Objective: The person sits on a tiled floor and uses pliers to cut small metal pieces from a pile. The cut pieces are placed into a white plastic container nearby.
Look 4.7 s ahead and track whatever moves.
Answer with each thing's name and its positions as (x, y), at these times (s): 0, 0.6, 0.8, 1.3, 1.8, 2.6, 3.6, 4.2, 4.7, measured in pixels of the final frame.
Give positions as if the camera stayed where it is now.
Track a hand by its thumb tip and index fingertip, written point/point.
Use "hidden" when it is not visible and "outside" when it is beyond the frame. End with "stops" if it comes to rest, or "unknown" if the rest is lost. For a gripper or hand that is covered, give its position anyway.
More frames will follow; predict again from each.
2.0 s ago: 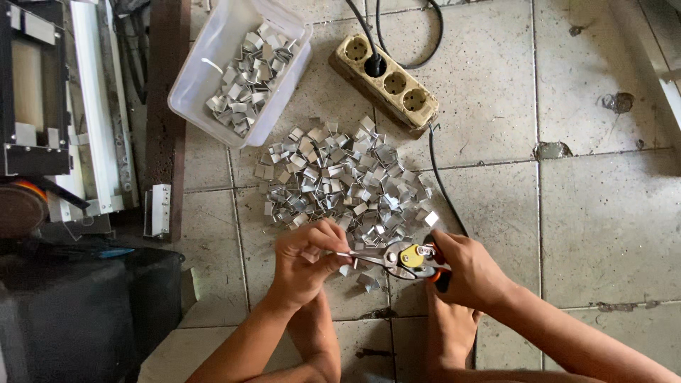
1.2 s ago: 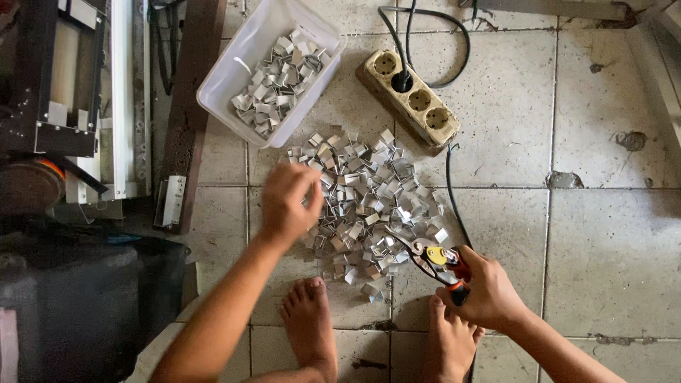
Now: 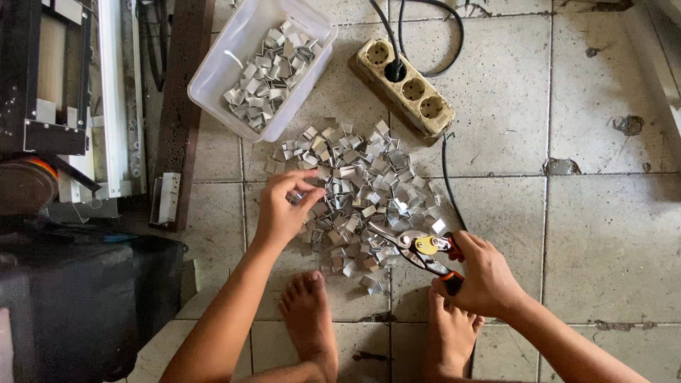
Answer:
tin snips with yellow plate and orange-black handles: (424, 249) (422, 253) (421, 259) (423, 262) (442, 246) (430, 248) (421, 254) (428, 261) (424, 263)
small aluminium angle piece: (317, 182) (358, 240) (361, 245) (363, 256) (327, 200) hidden hidden hidden hidden
small aluminium angle piece: hidden hidden hidden hidden hidden (310, 200) (359, 242) (360, 260) (359, 260)
left hand: (323, 192)/(314, 194) (361, 245)/(361, 226) (361, 247)/(355, 239) (366, 256)/(354, 255) (329, 197)/(325, 199) (309, 205)/(313, 193) (353, 248)/(349, 246) (354, 266)/(352, 260) (353, 266)/(357, 258)
right hand: (441, 282)/(454, 260) (435, 298)/(447, 256) (431, 298)/(447, 261) (435, 288)/(460, 262) (454, 271)/(471, 256) (446, 273)/(464, 259) (437, 285)/(443, 247) (465, 274)/(457, 258) (438, 284)/(445, 255)

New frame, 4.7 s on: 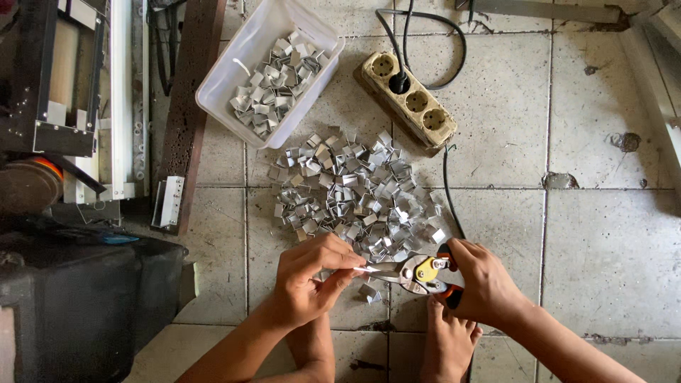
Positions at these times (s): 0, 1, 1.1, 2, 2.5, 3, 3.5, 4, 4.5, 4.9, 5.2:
tin snips with yellow plate and orange-black handles: (425, 272) (438, 261) (434, 262) (430, 259) (428, 258) (429, 257) (430, 259) (435, 251) (434, 258) (435, 259) (436, 263)
small aluminium angle piece: hidden hidden hidden (352, 227) (363, 238) (365, 244) (364, 250) (380, 265) (367, 251) (370, 260) (371, 264)
left hand: (356, 274)/(360, 266) (292, 167)/(292, 162) (296, 171)/(297, 164) (347, 228)/(347, 227) (363, 242)/(351, 243) (364, 253)/(352, 257) (364, 258)/(351, 265) (371, 268)/(365, 273) (366, 260)/(356, 257) (367, 265)/(357, 262) (371, 267)/(362, 264)
right hand: (438, 293)/(445, 264) (436, 290)/(456, 277) (436, 292)/(458, 277) (433, 291)/(457, 275) (440, 283)/(457, 258) (446, 272)/(464, 255) (450, 265)/(470, 258) (466, 263)/(474, 257) (456, 282)/(469, 250) (454, 260)/(469, 254) (460, 259)/(468, 257)

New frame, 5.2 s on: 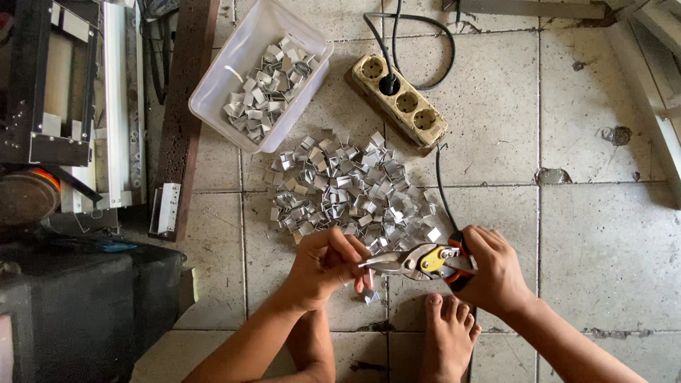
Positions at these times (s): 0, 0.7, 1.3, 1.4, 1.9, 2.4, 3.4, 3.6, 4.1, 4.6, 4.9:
tin snips with yellow plate and orange-black handles: (430, 262) (427, 265) (431, 251) (428, 252) (424, 262) (437, 252) (427, 254) (425, 255) (421, 251) (418, 255) (416, 261)
small aluminium angle piece: (363, 264) (356, 273) (358, 241) (354, 246) (359, 257) (268, 114) hidden hidden hidden hidden hidden
small aluminium angle piece: hidden hidden hidden hidden hidden hidden hidden hidden (348, 228) (355, 242) (352, 249)
left hand: (363, 267)/(353, 264) (361, 276)/(351, 269) (354, 251)/(356, 221) (355, 251)/(354, 222) (357, 260)/(344, 257) (261, 111)/(268, 115) (302, 205)/(306, 201) (301, 214)/(310, 215) (337, 234)/(341, 229) (350, 245)/(351, 240) (352, 251)/(352, 247)
right hand: (453, 258)/(461, 255) (450, 261)/(462, 256) (452, 262)/(464, 242) (441, 271)/(461, 243) (452, 274)/(458, 260) (442, 275)/(469, 266) (441, 282)/(460, 265) (439, 281)/(458, 265) (437, 274)/(451, 250) (434, 286)/(443, 248) (443, 285)/(446, 259)

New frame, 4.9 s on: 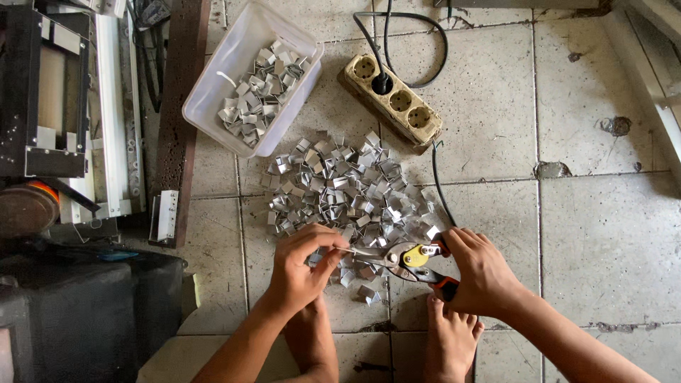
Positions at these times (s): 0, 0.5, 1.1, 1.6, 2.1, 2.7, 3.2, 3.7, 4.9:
tin snips with yellow plate and orange-black handles: (414, 259) (417, 255) (413, 254) (418, 252) (440, 234) (421, 249) (427, 238) (431, 238) (434, 251)
small aluminium angle piece: hidden hidden hidden hidden hidden hidden (348, 213) (357, 238) (361, 262)
left hand: (346, 251)/(346, 247) (345, 250)/(346, 247) (344, 255)/(346, 250) (352, 259)/(352, 255) (252, 114)/(232, 84) (287, 187)/(285, 180) (339, 213)/(341, 206) (356, 241)/(345, 239) (362, 271)/(348, 270)
right hand: (442, 282)/(444, 256) (449, 269)/(449, 248) (428, 279)/(441, 243) (448, 254)/(448, 243) (426, 270)/(446, 238) (420, 283)/(439, 255) (426, 269)/(447, 227) (450, 271)/(459, 222) (456, 252)/(471, 243)

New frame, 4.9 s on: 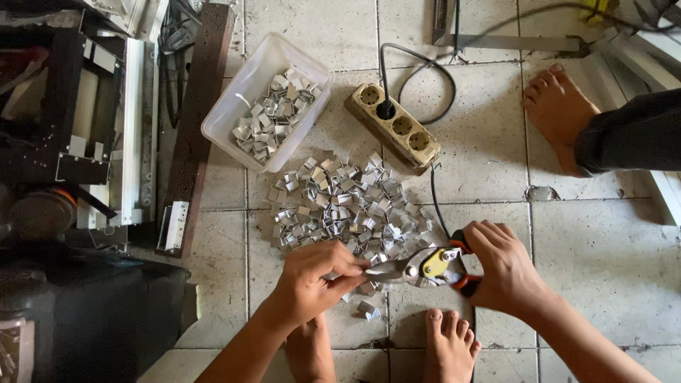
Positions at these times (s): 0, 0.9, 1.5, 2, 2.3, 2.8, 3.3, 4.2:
small aluminium angle piece: (367, 270) (369, 270) (250, 110) hidden hidden hidden hidden hidden
small aluminium angle piece: hidden hidden hidden hidden hidden (308, 198) (357, 248) (363, 267)
left hand: (368, 280)/(354, 277) (369, 277)/(357, 277) (254, 121)/(253, 118) (307, 197)/(306, 198) (308, 202)/(303, 196) (308, 203)/(309, 196) (353, 252)/(354, 247) (354, 271)/(357, 264)
right hand: (454, 266)/(468, 258) (446, 270)/(453, 262) (430, 313)/(455, 292) (429, 312)/(446, 285) (432, 310)/(445, 282) (431, 309)/(444, 280) (441, 304)/(441, 260) (442, 298)/(446, 255)

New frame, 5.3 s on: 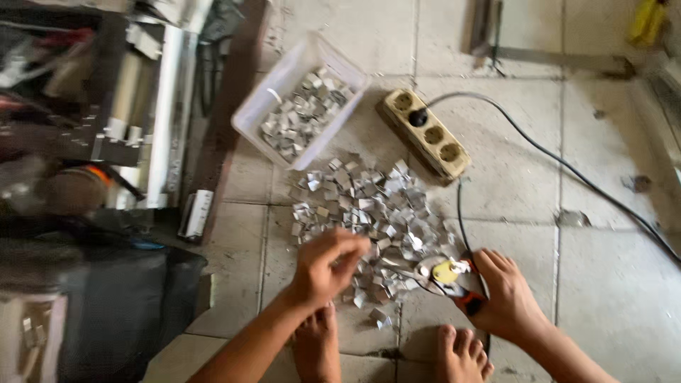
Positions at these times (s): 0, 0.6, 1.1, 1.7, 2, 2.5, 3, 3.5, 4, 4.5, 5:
tin snips with yellow plate and orange-black handles: (443, 274) (438, 274) (435, 273) (433, 266) (435, 274) (437, 273) (440, 277) (437, 276) (456, 260) (447, 268) (446, 271)
small aluminium angle piece: hidden hidden hidden (369, 256) (371, 267) (373, 271) (368, 279) (373, 276) (322, 146) hidden hidden
left hand: (365, 248)/(365, 251) (323, 208)/(324, 207) (323, 219)/(320, 214) (367, 261)/(362, 259) (368, 272)/(362, 268) (370, 275)/(364, 273) (369, 282)/(362, 279) (371, 282)/(363, 279) (316, 141)/(315, 148) (346, 204)/(342, 200) (350, 203)/(339, 210)
right hand: (458, 295)/(466, 269) (450, 311)/(451, 274) (440, 329)/(442, 289) (462, 296)/(466, 245) (464, 292)/(466, 256) (468, 299)/(464, 247) (464, 273)/(478, 267) (465, 289)/(465, 257) (461, 288)/(481, 253) (454, 302)/(472, 266) (454, 305)/(471, 267)

